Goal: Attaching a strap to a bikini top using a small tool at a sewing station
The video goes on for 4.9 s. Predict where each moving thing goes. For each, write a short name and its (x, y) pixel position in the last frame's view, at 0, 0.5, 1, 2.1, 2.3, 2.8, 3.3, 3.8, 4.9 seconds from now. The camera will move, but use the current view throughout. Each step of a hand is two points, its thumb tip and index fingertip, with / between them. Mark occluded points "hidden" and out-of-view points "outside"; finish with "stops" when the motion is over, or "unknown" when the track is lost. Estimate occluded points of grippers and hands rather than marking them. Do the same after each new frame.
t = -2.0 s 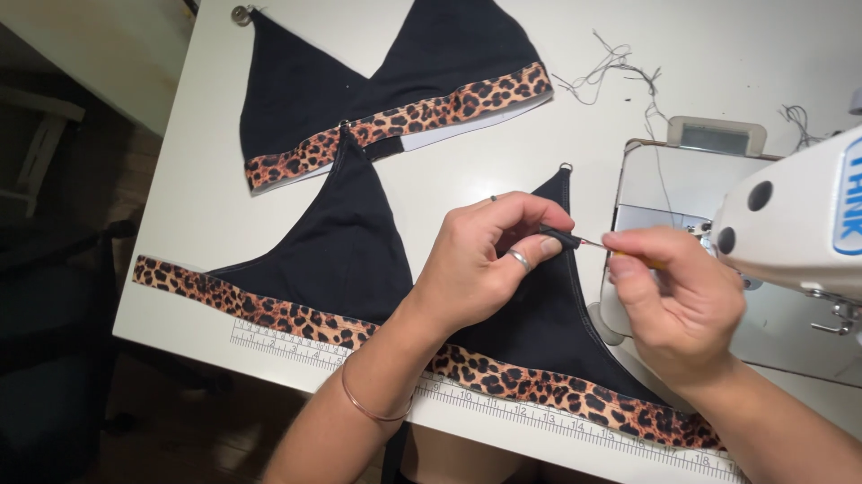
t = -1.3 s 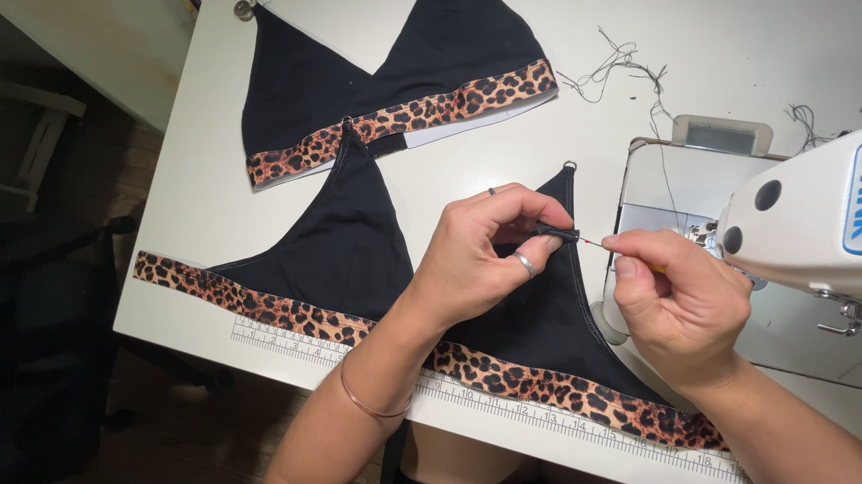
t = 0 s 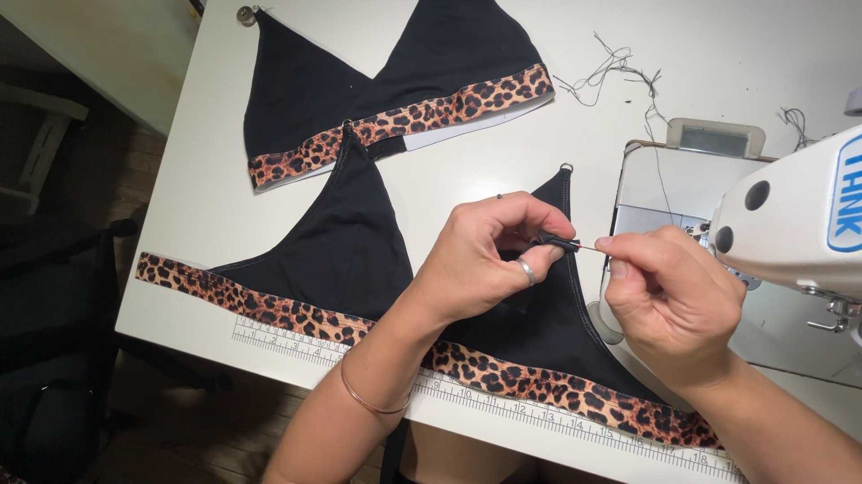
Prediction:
yellow-handled seam ripper: (597, 250) (596, 252) (586, 251) (606, 258) (607, 260) (617, 249) (595, 245) (588, 244) (611, 257)
black elastic strap: (556, 242) (556, 244) (553, 244) (559, 240) (557, 240) (542, 221) stops
left hand: (553, 251)/(568, 235) (553, 252)/(569, 236) (551, 251)/(569, 238) (556, 247)/(573, 203) (563, 246)/(569, 228) (548, 235)/(554, 220) (556, 244)/(560, 230) stops
right hand: (625, 254)/(605, 247) (627, 253)/(606, 248) (624, 252)/(596, 249) (595, 260)/(605, 247) (600, 258)/(608, 250) (615, 255)/(624, 241) (616, 244)/(602, 253) (607, 247)/(600, 264) (608, 259)/(608, 246)

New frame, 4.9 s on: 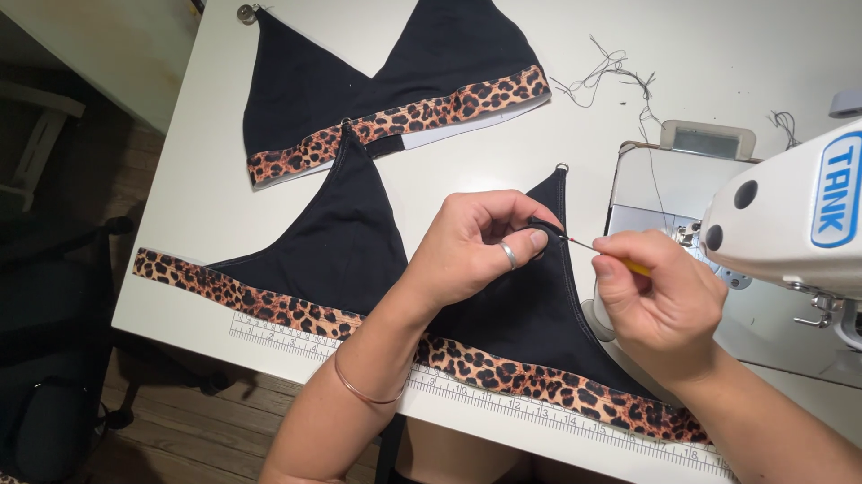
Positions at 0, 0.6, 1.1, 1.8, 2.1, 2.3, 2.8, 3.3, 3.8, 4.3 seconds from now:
yellow-handled seam ripper: (609, 255) (602, 257) (603, 254) (584, 244) (622, 255) (606, 268) (600, 262) (619, 245) (623, 250) (619, 237)
black elastic strap: (544, 226) (549, 230) (549, 231) (548, 231) (549, 214) (556, 224) (557, 240) (560, 239) (561, 243) (552, 228)
left hand: (543, 237)/(557, 232) (550, 240)/(561, 233) (550, 242)/(564, 234) (548, 244)/(560, 221) (538, 228)/(545, 181) (546, 230)/(552, 219) (553, 244)/(551, 249) (550, 241)/(554, 234) (559, 241)/(573, 201) (546, 231)/(553, 222)
right hand: (606, 258)/(605, 245) (599, 249)/(594, 247) (601, 255)/(596, 244) (587, 254)/(583, 241) (585, 243)/(599, 235) (567, 241)/(575, 226) (574, 237)/(576, 248) (574, 241)/(574, 249) (573, 246)/(571, 255) (606, 239)/(592, 233)

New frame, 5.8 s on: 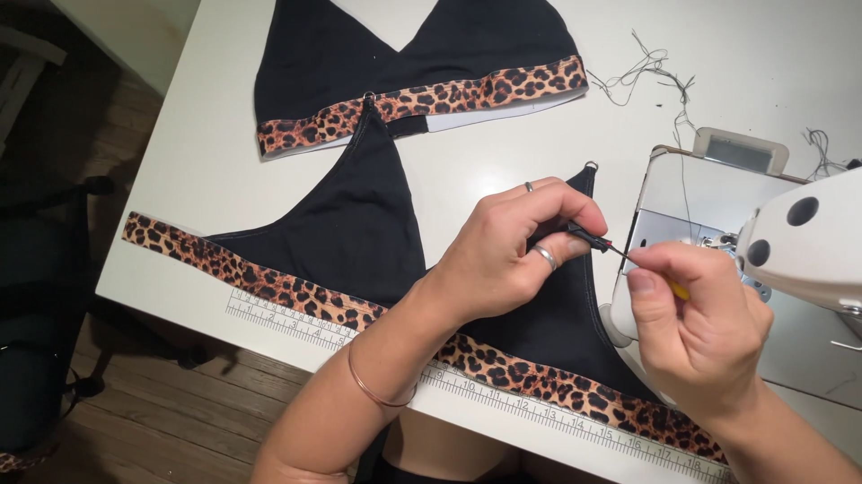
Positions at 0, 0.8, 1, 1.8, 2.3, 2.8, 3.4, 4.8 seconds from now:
yellow-handled seam ripper: (646, 269) (649, 269) (647, 269) (626, 259) (617, 262) (624, 275) (618, 284) (612, 288)
black elastic strap: (585, 237) (587, 235) (589, 238) (590, 244) (589, 251) (596, 265) (594, 273) (589, 276)
left hand: (581, 236)/(599, 230) (580, 241)/(597, 232) (582, 244)/(596, 232) (586, 253)/(600, 238) (590, 259)/(605, 248) (597, 277)/(609, 259) (586, 284)/(612, 270) (591, 292)/(605, 275)
right hand: (646, 269)/(647, 257) (646, 260)/(646, 260) (646, 255)/(637, 258) (661, 257)/(636, 259) (635, 257)/(624, 255) (642, 274)/(641, 282) (627, 286)/(631, 285) (626, 285)/(628, 289)

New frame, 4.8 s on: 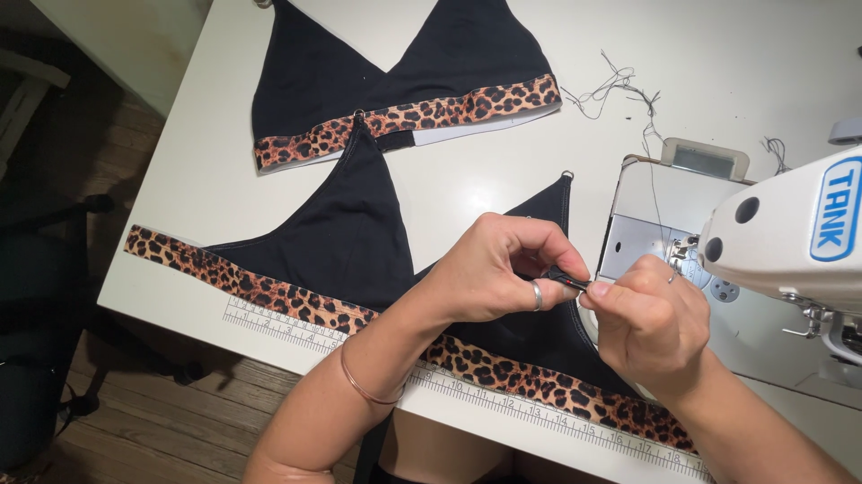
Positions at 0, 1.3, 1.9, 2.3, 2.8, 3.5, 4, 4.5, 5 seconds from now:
yellow-handled seam ripper: (587, 288) (575, 286) (603, 256) (599, 276) (598, 259) (605, 251) (611, 257) (605, 252) (599, 241)
black elastic strap: (564, 277) (560, 276) (562, 245) (560, 251) (560, 256) (559, 246) (562, 245) (556, 240) (553, 241)
left hand: (567, 292)/(580, 276) (567, 288)/(578, 277) (552, 250)/(569, 199) (549, 258)/(551, 254) (547, 259)/(547, 270) (547, 251)/(544, 261) (555, 253)/(563, 249) (551, 250)/(554, 250) (543, 255)/(551, 254)
right hand: (600, 285)/(601, 288) (576, 280)/(581, 282) (604, 259)/(613, 276) (564, 262)/(577, 244) (578, 258)/(575, 266) (576, 245)/(572, 256) (575, 252)/(574, 259) (573, 243)/(570, 252) (572, 236)/(566, 247)

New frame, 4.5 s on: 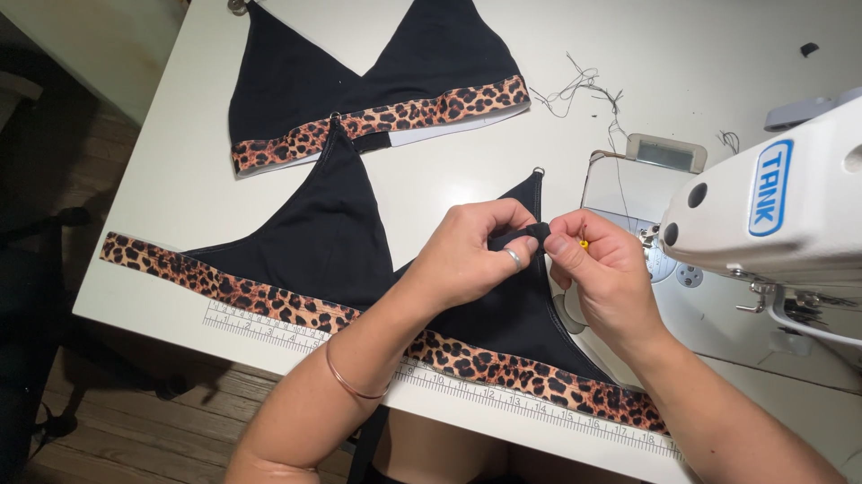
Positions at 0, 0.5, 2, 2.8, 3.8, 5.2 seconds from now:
yellow-handled seam ripper: (583, 243) (577, 233) (571, 233) (573, 240) (577, 231) (599, 225)
left hand: (531, 242)/(534, 242) (524, 247)/(531, 246) (524, 244)/(529, 245) (525, 227)/(526, 237) (529, 231)/(533, 241) (550, 233)/(560, 222)
right hand: (553, 235)/(550, 244) (551, 229)/(546, 240) (542, 223)/(537, 234) (546, 235)/(546, 236) (560, 231)/(552, 240) (589, 225)/(583, 216)

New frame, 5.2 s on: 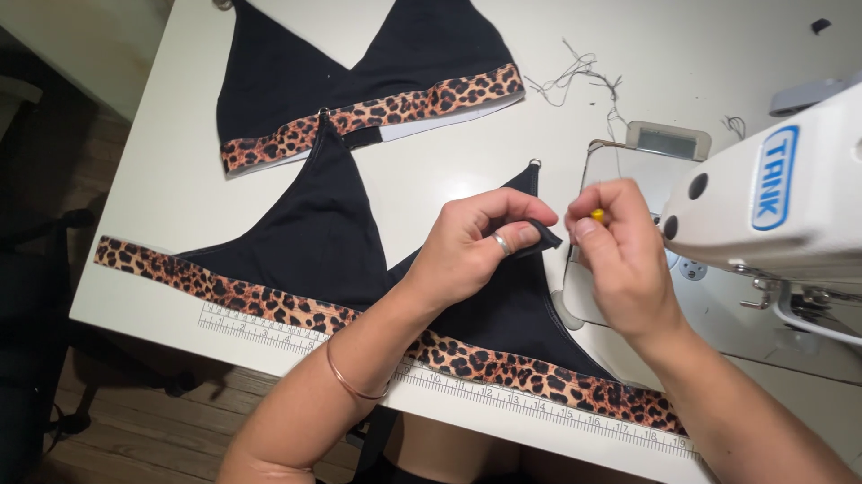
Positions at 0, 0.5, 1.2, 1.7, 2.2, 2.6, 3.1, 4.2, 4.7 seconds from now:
yellow-handled seam ripper: (594, 216) (573, 239) (598, 251) (592, 252) (592, 259) (592, 264) (585, 270) (570, 211) hidden
black elastic strap: (543, 235) (548, 229) (546, 231) (549, 238) (552, 249) (550, 256) (551, 261) (540, 240) (536, 236)
left hand: (542, 227)/(553, 215) (543, 228)/(554, 210) (537, 230)/(552, 216) (543, 236)/(553, 223) (547, 248)/(557, 235) (551, 256)/(556, 238) (557, 268)/(560, 247) (536, 241)/(546, 196) (526, 228)/(531, 222)
right hand: (583, 217)/(578, 207) (586, 240)/(583, 232) (592, 243)/(593, 247) (575, 242)/(573, 243) (577, 251)/(581, 256) (575, 248)/(577, 257) (574, 259)/(574, 261) (580, 236)/(557, 233) (552, 231)/(535, 241)

